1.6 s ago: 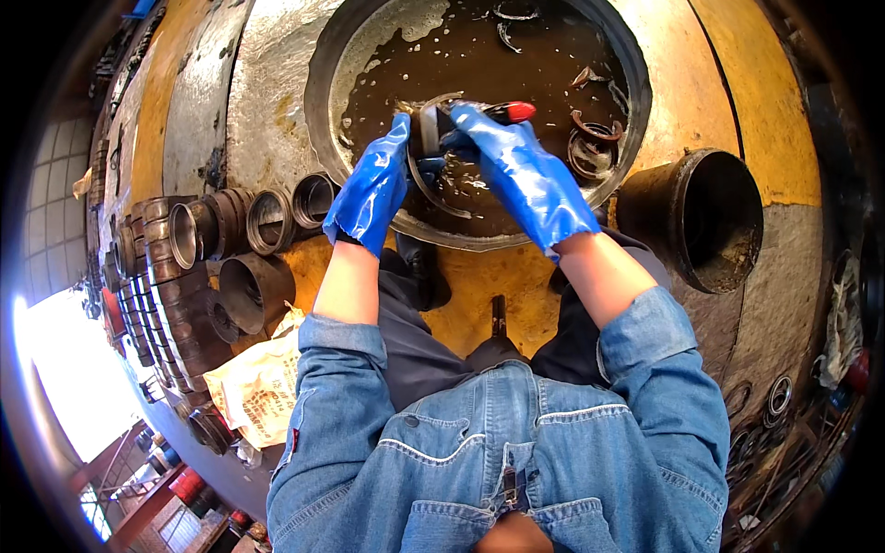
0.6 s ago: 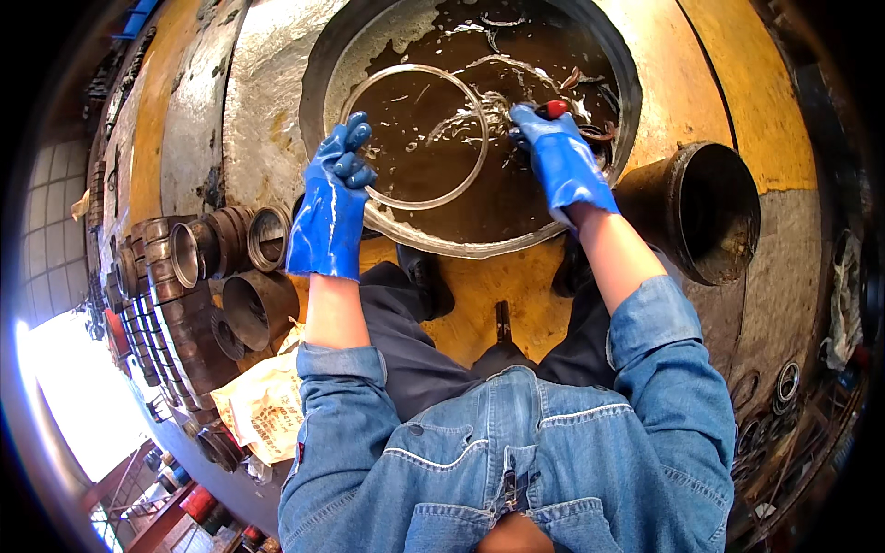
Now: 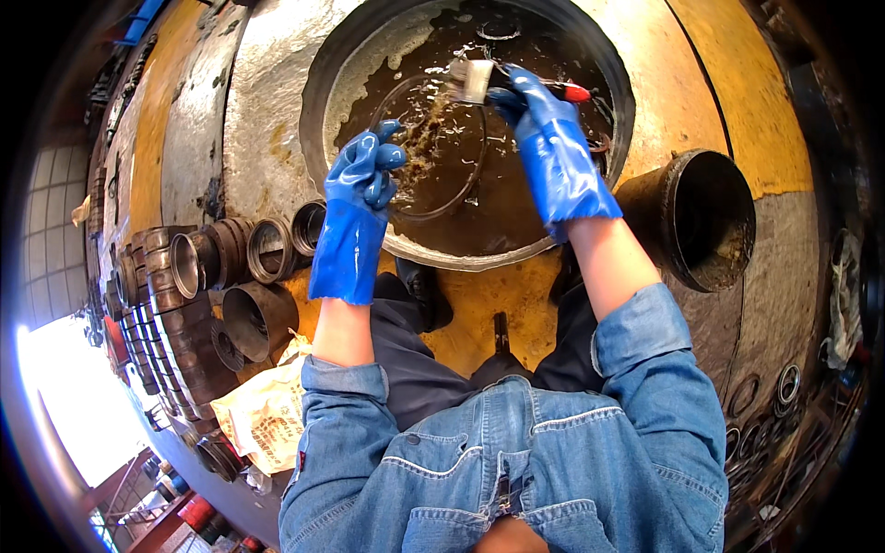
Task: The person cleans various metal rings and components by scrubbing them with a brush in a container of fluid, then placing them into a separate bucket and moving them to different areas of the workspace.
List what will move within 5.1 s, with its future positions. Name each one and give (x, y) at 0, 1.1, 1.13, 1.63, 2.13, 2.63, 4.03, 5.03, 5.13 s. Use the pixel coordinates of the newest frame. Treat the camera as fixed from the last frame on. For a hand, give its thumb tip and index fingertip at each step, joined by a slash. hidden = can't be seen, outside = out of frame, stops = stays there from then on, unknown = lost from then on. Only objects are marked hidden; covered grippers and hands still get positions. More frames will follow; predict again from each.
red-tipped cleaning brush: (505, 86) (472, 121) (466, 126) (484, 136) (493, 132) (497, 123) (487, 139) (450, 165) (468, 159)
large thin metal ring: (426, 147) (438, 150) (437, 149) (422, 130) (393, 107) (427, 94) (414, 133) (425, 113) (418, 120)
left hand: (365, 140)/(385, 130) (382, 133)/(399, 129) (381, 133)/(398, 130) (372, 127)/(390, 122) (312, 133)/(329, 118) (352, 129)/(361, 121) (370, 141)/(377, 135) (375, 129)/(388, 129) (372, 134)/(383, 130)
right hand: (511, 79)/(503, 74) (480, 138)/(460, 125) (474, 142)/(451, 128) (476, 143)/(475, 144) (488, 111)/(492, 131) (486, 112)/(488, 125) (483, 143)/(480, 140) (453, 151)/(449, 158) (459, 153)/(463, 154)

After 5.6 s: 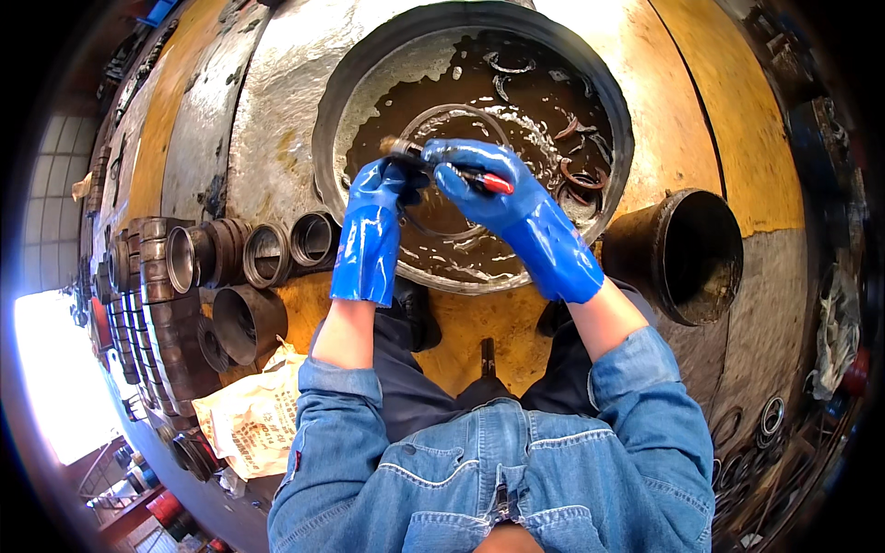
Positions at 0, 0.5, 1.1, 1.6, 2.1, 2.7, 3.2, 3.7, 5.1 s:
red-tipped cleaning brush: (442, 166) (528, 148) (495, 160) (483, 179) (525, 241) (526, 244) (514, 251) (462, 244) (427, 307)
large thin metal ring: (454, 169) (428, 141) (395, 116) (243, 259) (270, 264) (265, 260) stops
left hand: (399, 159)/(411, 159) (370, 152)/(382, 149) (343, 145)/(358, 134) (245, 280)/(241, 269) (280, 289)/(278, 282) (263, 283)/(270, 281) (280, 308)/(288, 311) (229, 214)/(257, 202) (453, 273)/(438, 258)
right hand: (446, 164)/(437, 149) (545, 126)/(536, 131) (525, 140)/(513, 137) (506, 165)/(504, 162) (531, 235)/(532, 225) (523, 238)/(523, 231) (500, 251)/(496, 243) (456, 246)/(461, 243) (651, 272)/(650, 271)

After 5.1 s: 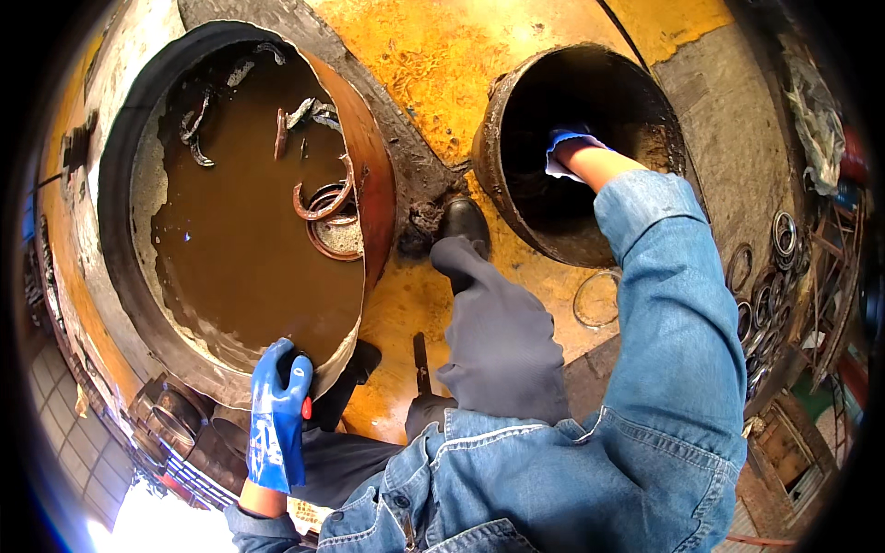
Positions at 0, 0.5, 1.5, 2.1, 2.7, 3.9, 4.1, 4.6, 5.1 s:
bundle of dark metal rings: hidden hidden (237, 181) (214, 325) (197, 328) (247, 299) (209, 323) (190, 329) (203, 314)
left hand: (301, 363)/(287, 347) (299, 355)/(287, 340) (188, 343)/(192, 312) (146, 374)/(147, 340) (145, 374)/(145, 339) (149, 365)/(151, 332) (152, 351)/(151, 322) (158, 342)/(157, 315) (149, 367)/(148, 338)
right hand: (557, 176)/(557, 171) (584, 177)/(581, 170) (224, 184)/(288, 117) (191, 332)/(209, 312) (204, 345)/(212, 328) (238, 311)/(246, 287) (217, 336)/(226, 307) (201, 355)/(221, 331) (208, 326)/(215, 314)

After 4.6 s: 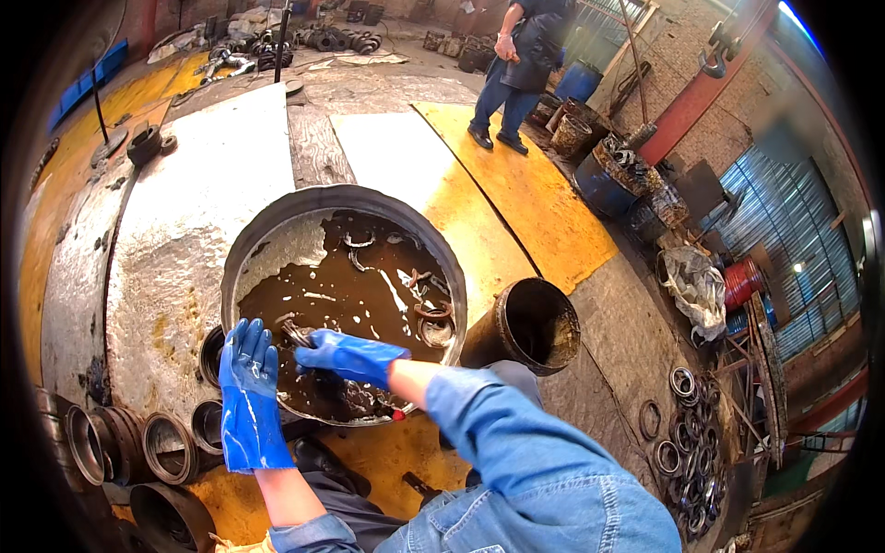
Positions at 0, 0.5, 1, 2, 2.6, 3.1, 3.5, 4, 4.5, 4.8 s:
bundle of dark metal rings: (301, 340) (305, 344) (309, 323) (317, 329) (331, 346) (327, 345) (328, 346) (335, 355) (343, 341) (337, 370)
left hand: (226, 338)/(244, 320) (230, 335)/(245, 319) (238, 325)/(253, 312) (236, 330)/(253, 315) (231, 338)/(250, 319) (237, 339)/(253, 321) (232, 342)/(245, 323) (243, 331)/(259, 316) (266, 330)/(276, 323) (322, 343)/(333, 337)
right hand: (307, 359)/(317, 363) (308, 352)/(307, 353) (310, 333)/(313, 333) (323, 345)/(322, 343) (348, 352)/(329, 356) (344, 357)/(330, 356) (341, 351)/(330, 355) (340, 355)/(329, 350) (336, 348)/(329, 351) (324, 378)/(319, 372)

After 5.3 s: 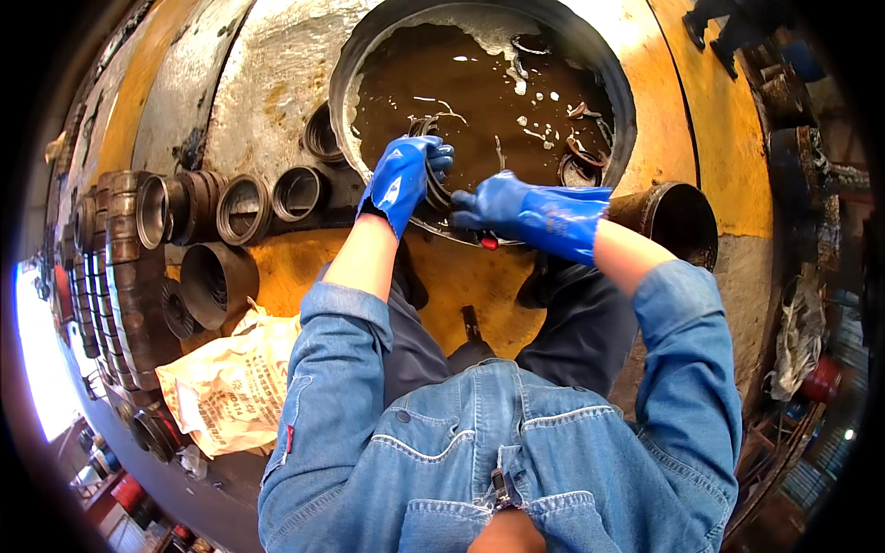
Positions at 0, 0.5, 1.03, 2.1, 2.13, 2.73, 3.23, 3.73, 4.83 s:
red-tipped cleaning brush: (485, 235) (557, 132) (548, 120) (493, 190) (499, 187) (520, 119) (524, 126) (573, 130) (528, 118)
bundle of dark metal rings: (434, 173) (469, 144) (476, 135) (438, 166) (442, 167) (447, 163) (459, 171) (473, 152) (466, 156)
left hand: (424, 140)/(440, 140) (476, 150)/(476, 143) (471, 151)/(478, 138) (426, 127)/(448, 136) (428, 131)/(447, 139) (441, 161)/(447, 138) (453, 165)/(459, 158) (473, 156)/(474, 153) (462, 163)/(465, 150)
right hand: (478, 218)/(469, 210) (545, 128)/(537, 121) (528, 113)/(521, 122) (476, 200)/(475, 195) (481, 200)/(481, 196) (483, 120)/(478, 127) (499, 125)/(500, 143) (544, 123)/(546, 134) (497, 121)/(499, 137)

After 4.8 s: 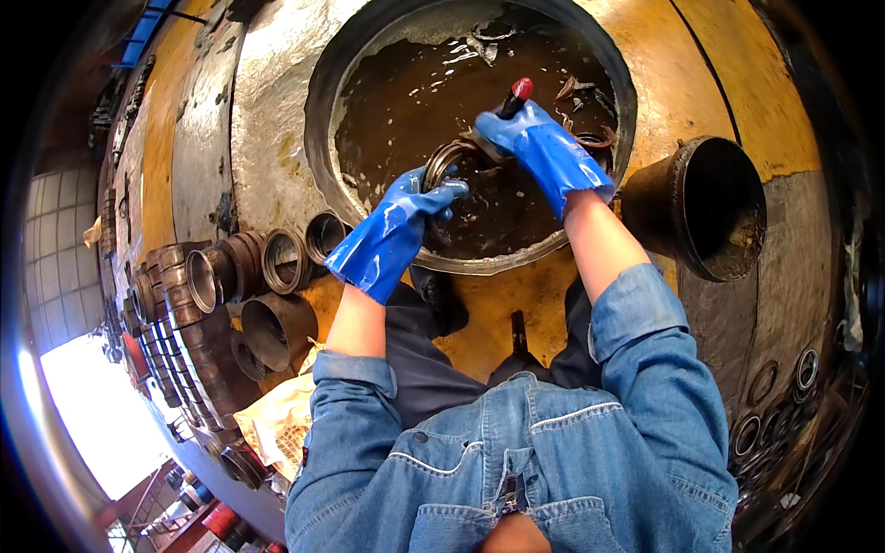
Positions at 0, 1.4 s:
red-tipped cleaning brush: (501, 122) (455, 143)
bundle of dark metal rings: (456, 177) (441, 202)
right hand: (480, 129)/(490, 143) (435, 157)/(446, 154)

